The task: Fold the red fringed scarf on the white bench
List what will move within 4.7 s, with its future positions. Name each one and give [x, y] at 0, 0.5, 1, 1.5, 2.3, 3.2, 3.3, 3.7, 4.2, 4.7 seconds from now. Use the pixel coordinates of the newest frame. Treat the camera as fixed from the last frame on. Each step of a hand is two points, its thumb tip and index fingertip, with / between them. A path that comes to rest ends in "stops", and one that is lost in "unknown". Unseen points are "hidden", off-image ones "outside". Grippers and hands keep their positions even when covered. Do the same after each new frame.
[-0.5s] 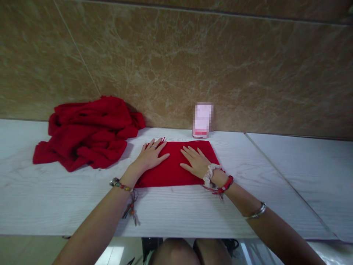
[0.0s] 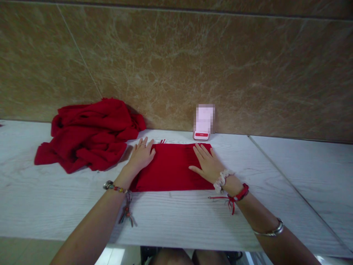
left hand: [153, 149]/[153, 141] [169, 157]/[168, 146] [172, 159]/[172, 149] stops
right hand: [187, 165]/[192, 148] [185, 163]/[188, 151] [182, 159]/[185, 147] [191, 147]/[188, 140] [202, 146]/[200, 146] [170, 160]/[172, 147] [168, 163]/[170, 149] [177, 158]/[186, 146] [173, 178]/[173, 160] [180, 188]/[174, 181]

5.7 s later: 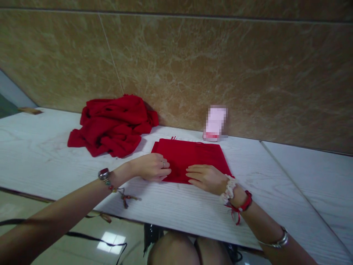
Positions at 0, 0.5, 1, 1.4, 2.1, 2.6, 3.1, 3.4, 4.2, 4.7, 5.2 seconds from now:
red fringed scarf: [190, 160] [189, 160] [189, 161] [189, 159] [189, 160] [188, 160] [182, 163] stops
left hand: [167, 175]/[165, 175] [163, 178]/[164, 174] [162, 177]/[163, 179] [165, 173]/[166, 173] [166, 172]/[166, 172] [161, 178]/[167, 181] [163, 155]/[165, 145] [160, 169]/[166, 152] [159, 181]/[165, 150] [165, 150]/[164, 140] [165, 151]/[164, 141]
right hand: [188, 180]/[184, 177] [190, 176]/[188, 179] [190, 179]/[187, 182] [186, 179]/[183, 177] [188, 171]/[185, 174] [189, 178]/[183, 181] [185, 170]/[183, 155] [188, 190]/[184, 161] [178, 186]/[183, 155] [188, 148]/[187, 145] [190, 148]/[188, 147]

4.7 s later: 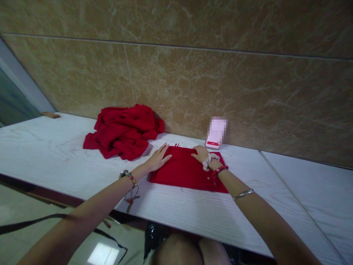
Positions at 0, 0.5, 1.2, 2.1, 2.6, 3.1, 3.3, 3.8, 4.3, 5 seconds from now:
red fringed scarf: [186, 169] [186, 169] [192, 166] [194, 176] [192, 172] stops
left hand: [171, 155]/[169, 146] [170, 156]/[169, 147] [169, 154]/[169, 143] [153, 162]/[157, 156] [167, 163]/[168, 153] [169, 158]/[171, 151] [196, 155]/[197, 147] [227, 171]/[229, 163] [227, 176]/[229, 169] [231, 182]/[235, 175]
right hand: [191, 154]/[190, 151] [193, 154]/[191, 153] [206, 148]/[207, 147] [279, 164]/[280, 165] [237, 180]/[232, 170] [245, 176]/[244, 164] [271, 184]/[272, 174] [276, 188]/[271, 174] [285, 200]/[273, 188] [270, 177]/[264, 173]

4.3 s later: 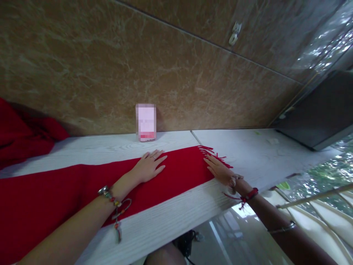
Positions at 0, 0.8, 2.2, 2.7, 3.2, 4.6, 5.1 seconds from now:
right hand: [208, 166]/[201, 160] [197, 152]/[194, 150] [216, 155]/[213, 153] [221, 160]/[217, 159] unknown

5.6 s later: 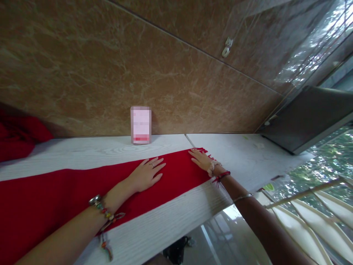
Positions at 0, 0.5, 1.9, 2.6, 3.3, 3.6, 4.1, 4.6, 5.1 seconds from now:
left hand: [162, 174]/[166, 165] [162, 174]/[166, 165] [160, 173]/[161, 162] [91, 168]/[85, 157] [51, 179]/[52, 168] [50, 180]/[54, 169] [52, 179]/[55, 169] [44, 207]/[51, 185] [42, 210]/[53, 186]
right hand: [194, 158]/[190, 151] [202, 156]/[197, 154] [174, 161]/[169, 154] [175, 160]/[171, 153] [71, 181]/[79, 161] [119, 175]/[121, 162] [191, 153]/[188, 147] [63, 227]/[80, 191] [182, 177]/[177, 167]

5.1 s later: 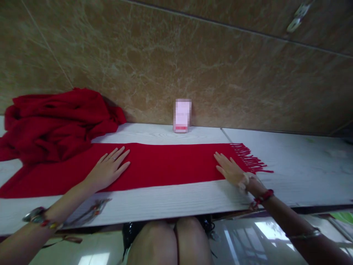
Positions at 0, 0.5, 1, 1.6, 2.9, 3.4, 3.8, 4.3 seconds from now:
red fringed scarf: [141, 166] [141, 166] [141, 166] [141, 166] [142, 165] [143, 179] [144, 173] [147, 165]
left hand: [126, 163]/[128, 151] [160, 150]/[158, 140] [172, 152]/[170, 144] [172, 152]/[170, 144] [146, 149]/[146, 146] unknown
right hand: [216, 166]/[211, 156] [211, 153]/[208, 144] [197, 154]/[194, 145] [197, 155]/[193, 148] [213, 147]/[210, 146] [233, 160]/[228, 161] [237, 175]/[230, 176] [241, 170]/[233, 171]

